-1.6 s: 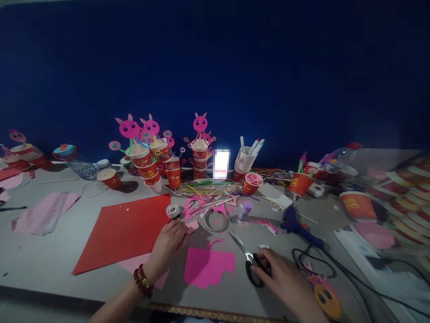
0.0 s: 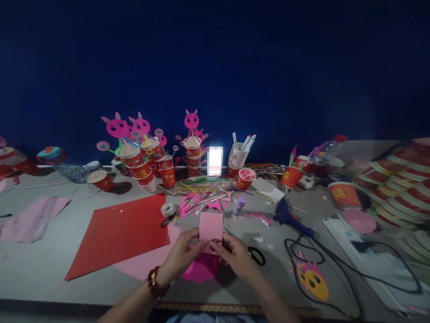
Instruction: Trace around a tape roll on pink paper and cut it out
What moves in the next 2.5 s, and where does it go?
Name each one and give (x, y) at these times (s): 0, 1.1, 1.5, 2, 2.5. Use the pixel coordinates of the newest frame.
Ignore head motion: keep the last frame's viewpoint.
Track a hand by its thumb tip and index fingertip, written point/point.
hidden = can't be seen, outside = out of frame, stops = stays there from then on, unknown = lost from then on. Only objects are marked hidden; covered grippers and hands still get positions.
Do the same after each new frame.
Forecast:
small light pink paper piece: (211, 228) (207, 220) (214, 249) (208, 261) (205, 262)
left hand: (209, 239)/(213, 239) (207, 231)/(204, 233) (205, 256)/(204, 258) (197, 262)/(199, 243) (194, 260)/(196, 253)
right hand: (212, 242)/(209, 242) (233, 228)/(227, 226) (226, 243)/(219, 226) (218, 259)/(210, 247) (219, 262)/(211, 247)

